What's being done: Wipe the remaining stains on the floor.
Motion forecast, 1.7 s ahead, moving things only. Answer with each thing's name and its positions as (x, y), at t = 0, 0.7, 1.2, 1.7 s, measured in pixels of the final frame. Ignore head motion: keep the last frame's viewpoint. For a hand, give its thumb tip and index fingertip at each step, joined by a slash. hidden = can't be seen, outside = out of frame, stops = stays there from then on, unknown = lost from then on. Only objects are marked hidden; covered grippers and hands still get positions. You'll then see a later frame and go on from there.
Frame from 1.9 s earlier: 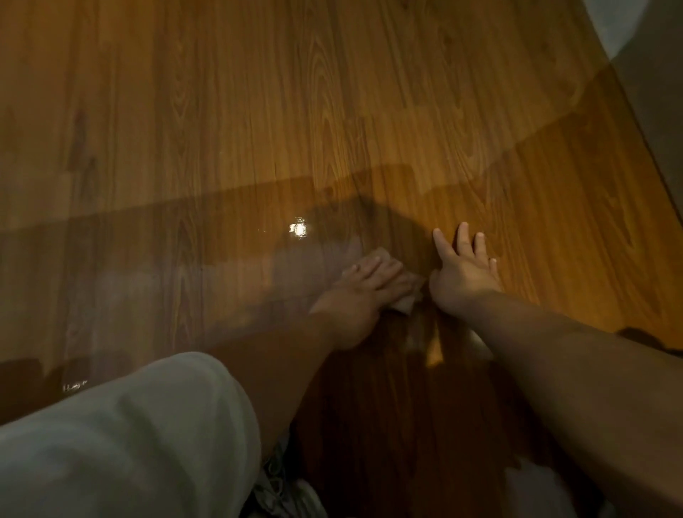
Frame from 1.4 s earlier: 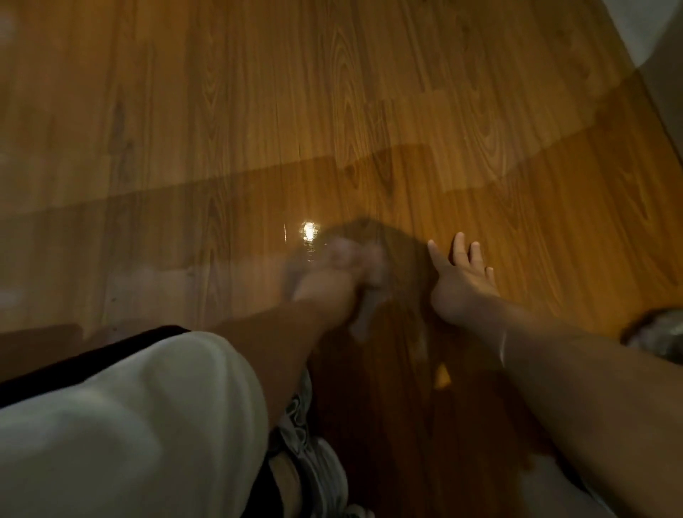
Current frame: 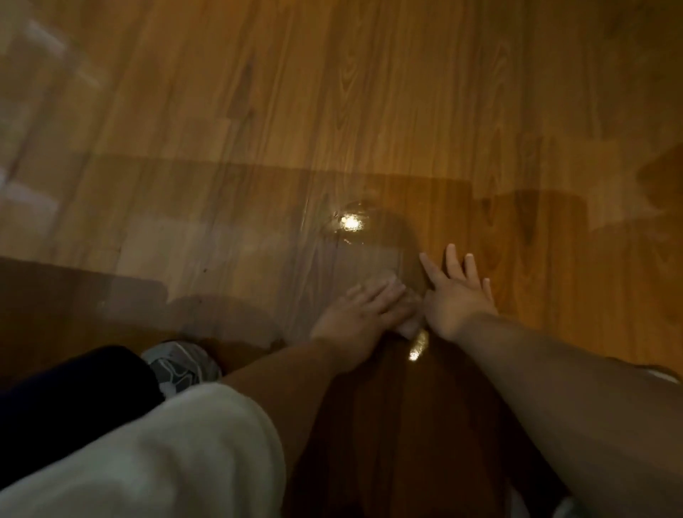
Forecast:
crumpled stained wipe: (401, 312) (329, 189) (379, 176) (411, 180)
left hand: (378, 325)/(414, 294) (316, 205)/(331, 172) (374, 198)/(394, 176) (394, 201)/(425, 174)
right hand: (422, 288)/(422, 248) (463, 215)/(479, 189) (465, 196)/(481, 168) (437, 191)/(458, 165)

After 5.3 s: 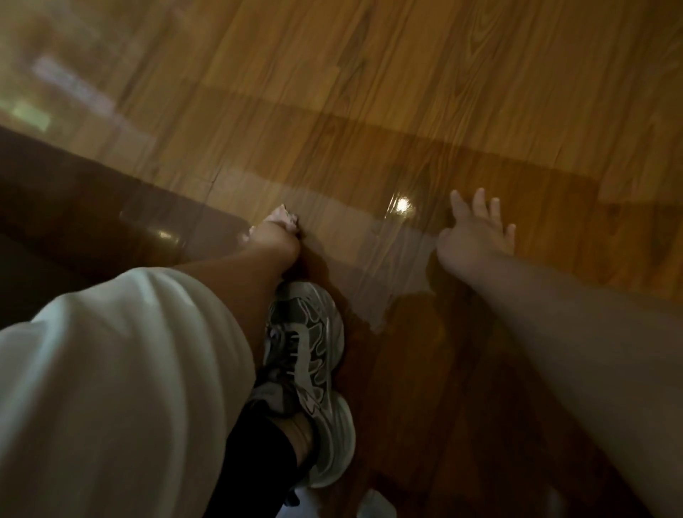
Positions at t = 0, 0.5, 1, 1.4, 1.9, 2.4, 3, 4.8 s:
crumpled stained wipe: (280, 221) (375, 195) (584, 218) outside outside outside outside outside
left hand: (288, 236)/(291, 232) (376, 219)/(385, 185) (582, 206)/(574, 225) outside outside (565, 163)/(553, 173) (605, 97)/(617, 56) (650, 99)/(653, 56)
right hand: (446, 230)/(457, 187) (527, 229)/(545, 194) (589, 237)/(568, 235) outside outside (659, 250)/(662, 232) outside outside

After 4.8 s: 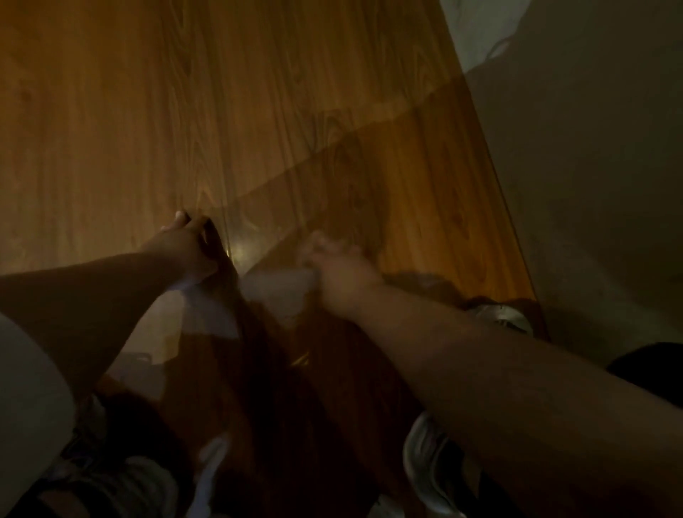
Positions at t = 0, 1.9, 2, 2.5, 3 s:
crumpled stained wipe: (326, 252) (283, 187) (264, 208) (339, 140) (426, 115)
left hand: (214, 264)/(203, 217) (214, 182)/(206, 146) (216, 181)/(200, 142) (226, 178)/(199, 145) (224, 180)/(196, 145)
right hand: (326, 268)/(308, 246) (293, 200)/(269, 174) (278, 232)/(254, 216) (328, 163)/(323, 136) (414, 135)/(423, 109)

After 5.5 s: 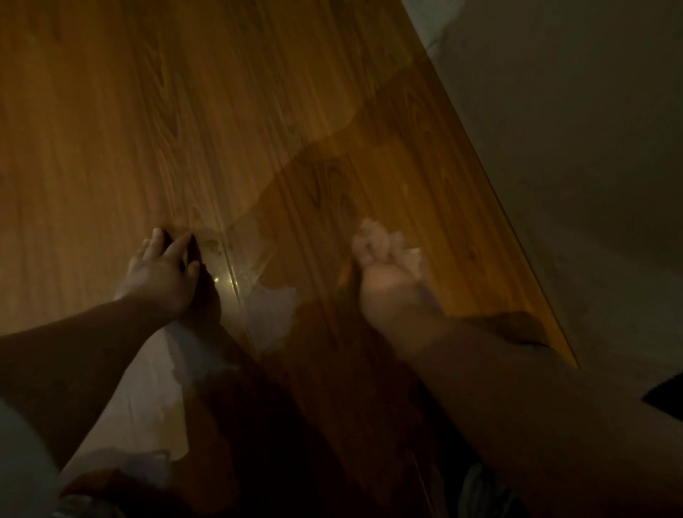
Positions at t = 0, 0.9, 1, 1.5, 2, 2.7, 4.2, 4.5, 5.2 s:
crumpled stained wipe: (386, 250) (237, 326) (262, 223) (282, 176) (247, 217) (169, 314) (104, 336) (201, 275) (88, 216)
left hand: (195, 260)/(182, 230) (156, 279)/(115, 243) (155, 278)/(115, 242) (192, 229)/(158, 194) (181, 238)/(157, 200) (181, 324)/(180, 294) (128, 323)/(78, 331) (205, 290)/(207, 253) (95, 230)/(68, 208)
right hand: (378, 273)/(362, 233) (254, 330)/(219, 329) (274, 235)/(251, 219) (300, 194)/(267, 175) (254, 248)/(218, 228) (324, 231)/(324, 196) (310, 235)/(310, 204) (330, 212)/(337, 184) (330, 212)/(339, 184)

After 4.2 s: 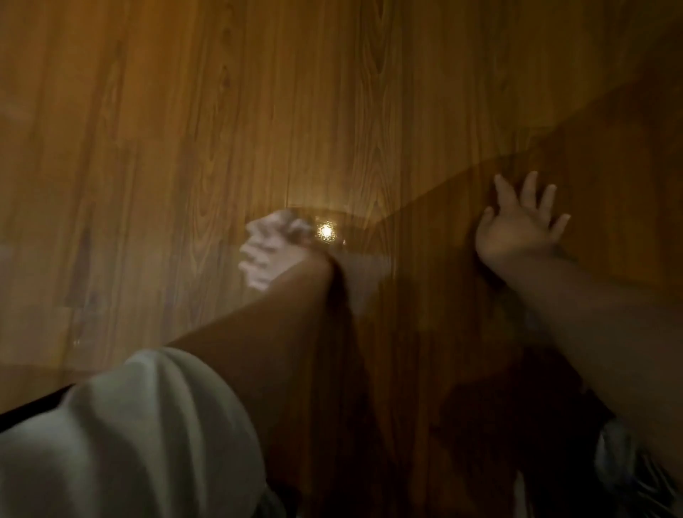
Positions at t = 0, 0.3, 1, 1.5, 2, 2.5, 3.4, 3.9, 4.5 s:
crumpled stained wipe: (274, 241) (368, 215) (287, 133) (422, 123) (464, 136) (485, 169) (237, 240) (319, 322) (233, 267)
left hand: (295, 237)/(257, 230) (367, 230)/(378, 195) (289, 147)/(274, 121) (405, 138)/(422, 102) (447, 143)/(474, 119) (466, 179)/(486, 151) (231, 266)/(223, 227) (295, 320)/(325, 295) (227, 285)/(249, 252)
right hand: (488, 208)/(498, 175) (518, 189)/(535, 160) (517, 189)/(538, 160) (515, 192)/(536, 163) (513, 194)/(536, 164) (508, 196)/(532, 169) (447, 241)/(464, 205) (425, 286)/(437, 247) (246, 235)/(243, 244)

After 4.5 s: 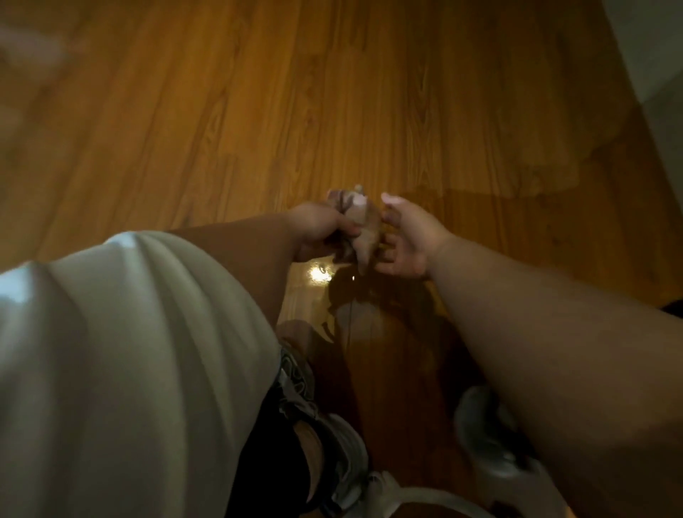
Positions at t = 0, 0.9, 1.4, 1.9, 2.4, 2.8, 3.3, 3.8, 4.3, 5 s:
crumpled stained wipe: (355, 224) (269, 300) (307, 224) (333, 198) (188, 305) (212, 249) (240, 203) (221, 193) (177, 222) (234, 154)
left hand: (355, 233)/(362, 217) (202, 291)/(197, 277) (186, 278)/(179, 247) (169, 271)/(168, 243) (129, 314)/(138, 285) (145, 339)/(125, 288) (137, 320)/(125, 268) (135, 327)/(118, 268) (129, 304)/(116, 252) (159, 271)/(137, 216)
right hand: (373, 198)/(360, 211) (271, 309)/(261, 287) (301, 246)/(301, 223) (333, 210)/(346, 200) (200, 303)/(193, 296) (191, 283)/(199, 274) (239, 217)/(240, 204) (224, 199)/(216, 184) (181, 233)/(181, 228) (217, 169)/(218, 155)

